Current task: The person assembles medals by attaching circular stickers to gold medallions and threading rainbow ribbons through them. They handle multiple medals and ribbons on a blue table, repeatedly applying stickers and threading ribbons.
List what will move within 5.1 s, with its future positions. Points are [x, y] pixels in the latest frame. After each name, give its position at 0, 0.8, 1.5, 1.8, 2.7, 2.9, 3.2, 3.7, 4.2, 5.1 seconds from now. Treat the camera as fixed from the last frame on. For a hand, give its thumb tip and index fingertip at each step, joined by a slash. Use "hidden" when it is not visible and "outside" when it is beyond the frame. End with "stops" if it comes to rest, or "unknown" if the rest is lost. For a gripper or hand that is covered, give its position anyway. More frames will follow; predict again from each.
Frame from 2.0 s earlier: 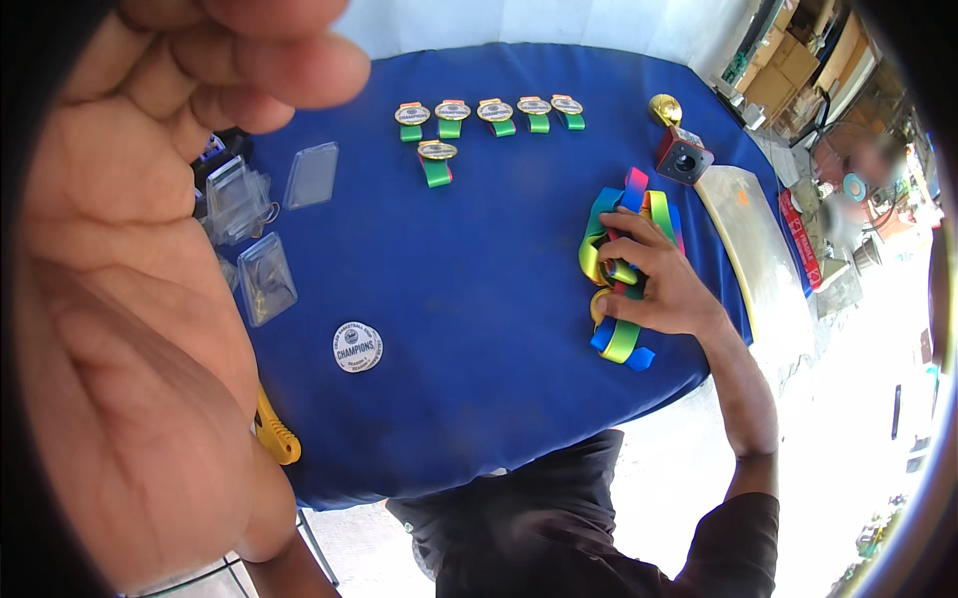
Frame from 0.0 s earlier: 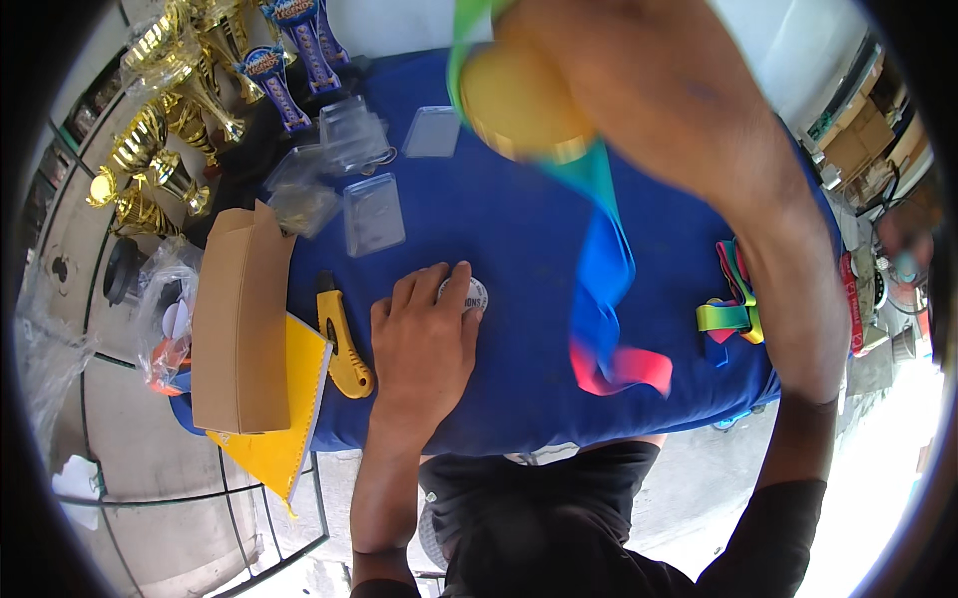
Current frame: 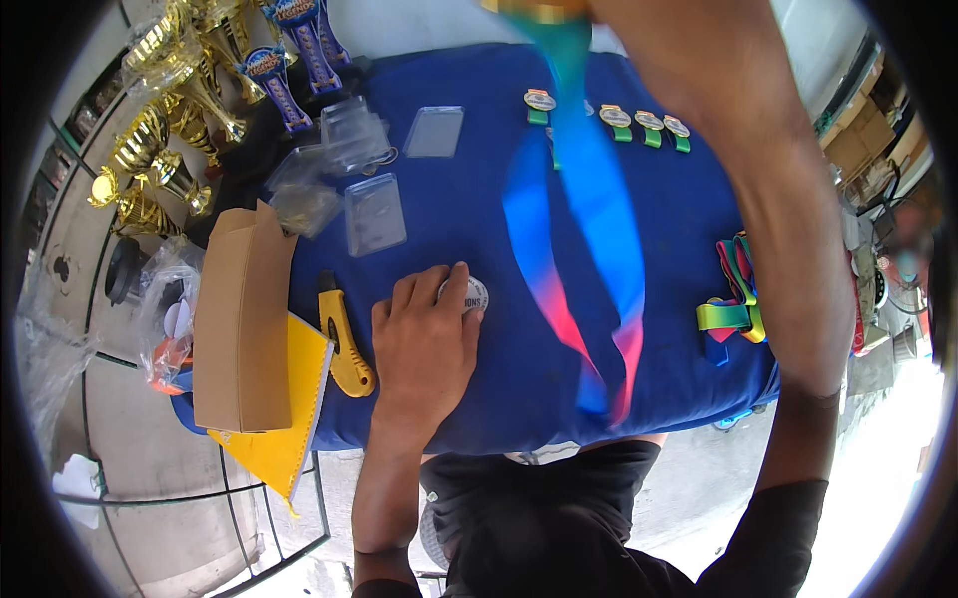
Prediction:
gold medal with rainbow ribbon: [542, 7] [598, 349] [578, 338] [602, 346] [613, 344] stops
round white CHAMPIONS sticker: [467, 296] [470, 309] [575, 370] [587, 379] [592, 385] [579, 380] [575, 379] [579, 380] [580, 383] [586, 385]
left hand: [470, 317]/[460, 266] [456, 322]/[444, 286] [554, 390]/[581, 364] [576, 403]/[594, 380] [582, 397]/[582, 350] [572, 386]/[569, 358] [574, 379]/[568, 366] [578, 380]/[574, 367] [578, 380]/[577, 368] [582, 387]/[582, 371]
right hand: [538, 16]/[486, 6] [604, 300]/[598, 285] [593, 307]/[585, 291] [588, 305]/[569, 283] [608, 378]/[611, 353] [608, 374]/[610, 348] [596, 376]/[594, 354] [600, 379]/[594, 351] [603, 395]/[597, 355] [604, 389]/[600, 356]

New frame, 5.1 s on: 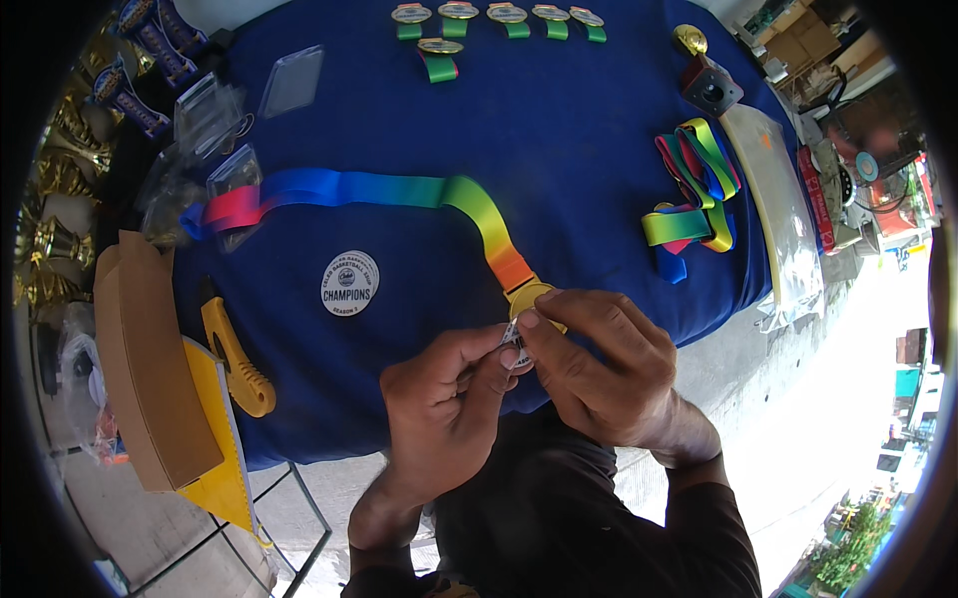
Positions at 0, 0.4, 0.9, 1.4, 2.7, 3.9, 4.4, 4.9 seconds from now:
round white CHAMPIONS sticker: [518, 347] [521, 344] [527, 386] [544, 432] [530, 347] [542, 369] stops
white sticker backing paper: hidden [521, 334] [527, 386] [535, 408] hidden hidden hidden hidden
left hand: [511, 354]/[508, 334] [513, 356]/[510, 330] [506, 376]/[498, 346] [512, 412]/[516, 421] [504, 364]/[489, 360] [517, 378]/[484, 397] [516, 375]/[484, 395] [515, 375]/[493, 384]
right hand: [541, 349]/[523, 316] [543, 349]/[534, 342] [530, 385]/[563, 393] [544, 415]/[577, 409] [555, 362]/[556, 347] [580, 378]/[564, 350] [579, 379]/[559, 345] [576, 380]/[556, 342]

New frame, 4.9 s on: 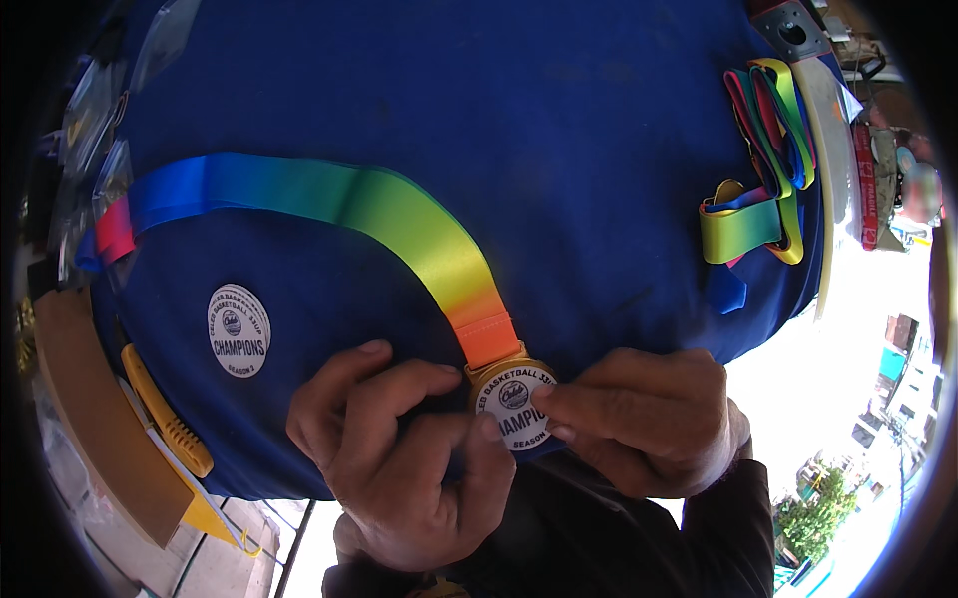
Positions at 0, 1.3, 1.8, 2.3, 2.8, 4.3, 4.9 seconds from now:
gold medal with rainbow ribbon: [515, 399] [515, 397] [514, 395] [513, 394] hidden [520, 402] [410, 425]
round white CHAMPIONS sticker: [518, 408] [517, 403] [516, 401] [515, 400] [513, 399] [518, 396] [418, 397]
left hand: [486, 421]/[457, 430] [492, 413]/[465, 429] [495, 409]/[468, 428] [498, 405]/[469, 429] unknown
right hand: [569, 422]/[546, 394] [572, 416]/[546, 388] [570, 415]/[547, 387] [566, 415]/[543, 387] [559, 410]/[535, 387] [599, 391]/[577, 369] [515, 353]/[462, 365]

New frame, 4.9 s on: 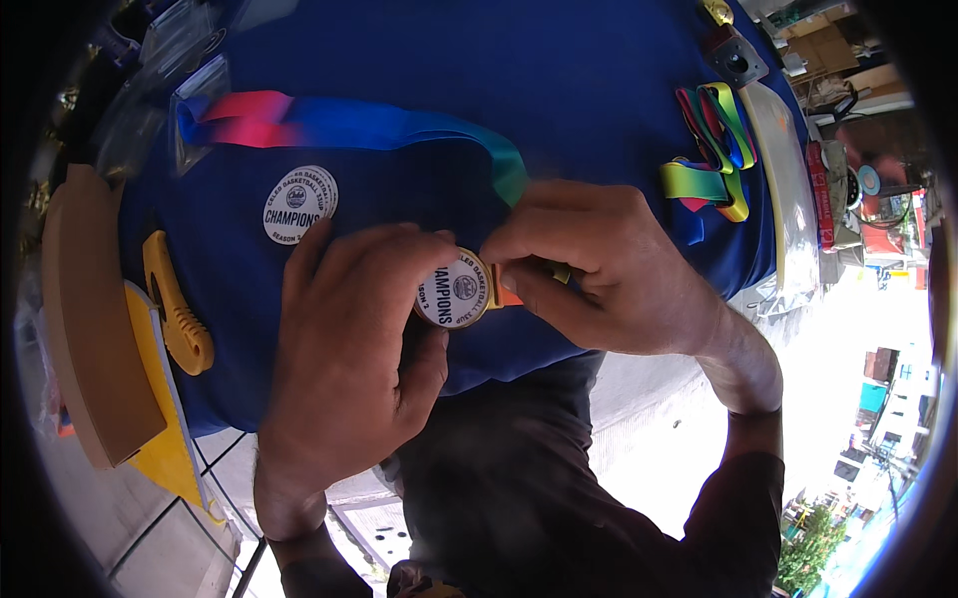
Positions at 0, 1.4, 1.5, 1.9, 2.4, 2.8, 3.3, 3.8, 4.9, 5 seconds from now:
gold medal with rainbow ribbon: [454, 289] [479, 293] [477, 293] [477, 293] [479, 293] [480, 293] [474, 291] [475, 289] [480, 280] [479, 281]
round white CHAMPIONS sticker: [452, 290] [479, 293] [477, 293] [477, 293] [479, 293] [480, 293] [474, 291] [475, 289] [484, 280] [484, 280]
left hand: [418, 338]/[450, 245] [428, 327]/[457, 249] [430, 332]/[459, 254] [430, 328]/[458, 253] [425, 328]/[460, 252] [427, 326]/[462, 251] [425, 328]/[456, 251] [421, 327]/[452, 249] [385, 313]/[356, 287] [408, 307]/[399, 274]
right hand: [532, 262]/[495, 257] [533, 294]/[508, 291] [532, 285]/[509, 286] [533, 320]/[508, 326] [541, 302]/[524, 295] [537, 296]/[519, 292] [533, 313]/[506, 319] [531, 297]/[504, 294] [531, 269]/[500, 256] [533, 254]/[496, 253]

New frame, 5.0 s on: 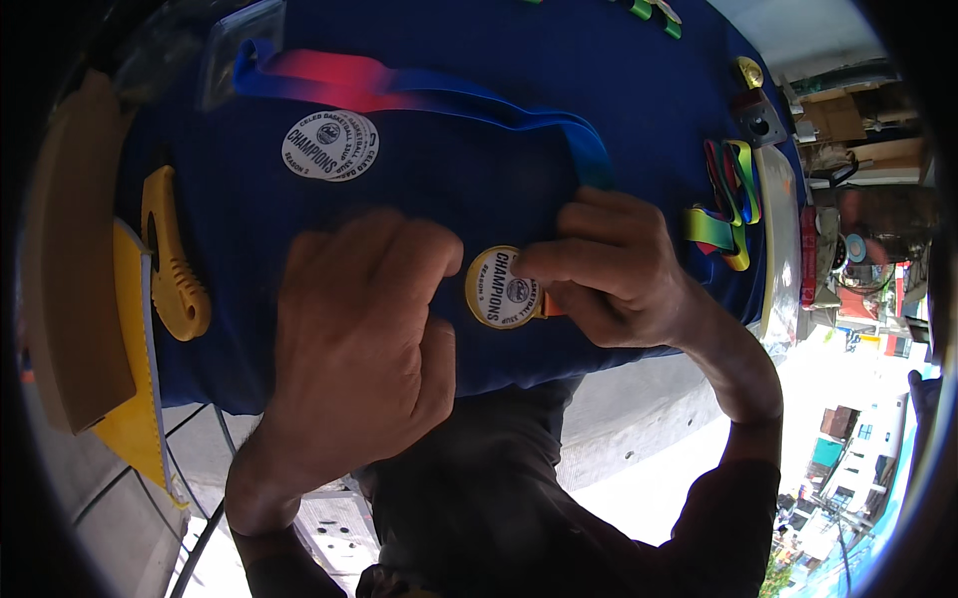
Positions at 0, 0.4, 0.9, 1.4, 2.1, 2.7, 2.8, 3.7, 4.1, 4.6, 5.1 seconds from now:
gold medal with rainbow ribbon: [503, 287] [508, 286] [507, 281] [510, 287] [512, 288] [503, 287] [508, 297] [505, 288] [501, 278] [521, 270] [519, 272]
round white CHAMPIONS sticker: [507, 287] [509, 284] [507, 281] [510, 287] [512, 288] [505, 275] [508, 300] [505, 288] [501, 275] [521, 270] [519, 272]
left hand: [436, 302]/[443, 267] [468, 331]/[486, 249] [474, 331]/[494, 253] [473, 330]/[495, 260] [473, 328]/[492, 263] [473, 335]/[494, 260] [473, 336]/[494, 262] [476, 322]/[489, 254] [473, 320]/[490, 247] [321, 414]/[313, 307] unknown
right hand: [557, 270]/[527, 263] [557, 262]/[533, 252] [549, 295]/[538, 288] [559, 265]/[535, 245] [537, 295]/[520, 294] [532, 301]/[528, 297] [532, 301]/[528, 298] [545, 282]/[526, 279] [543, 303]/[522, 300] [527, 282]/[533, 244] [521, 286]/[523, 242]

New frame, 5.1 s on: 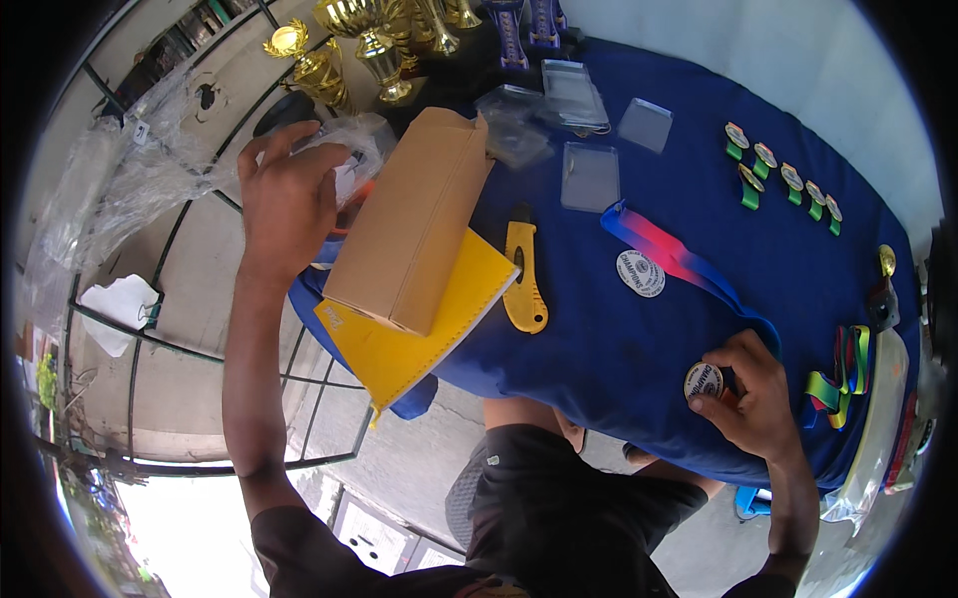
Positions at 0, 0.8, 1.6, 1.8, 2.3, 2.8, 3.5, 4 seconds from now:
gold medal with rainbow ribbon: [704, 384] [719, 335] [703, 349] [692, 349] [678, 323] [655, 348] [664, 350] [678, 340]
round white CHAMPIONS sticker: [704, 384] [719, 335] [704, 347] [691, 350] [678, 323] [655, 348] [664, 350] [678, 340]
left hand: [316, 173]/[332, 157] [707, 341]/[704, 317] [698, 371]/[692, 337] [695, 368]/[681, 344] [688, 335]/[689, 304] [677, 343]/[674, 343] [669, 365]/[680, 337] [690, 342]/[682, 319]
right hand: [701, 395]/[712, 366] [724, 343]/[727, 305] [702, 344]/[703, 323] [713, 341]/[698, 319] [710, 336]/[710, 295] [692, 345]/[680, 323] [701, 328]/[688, 312] [705, 328]/[706, 299]

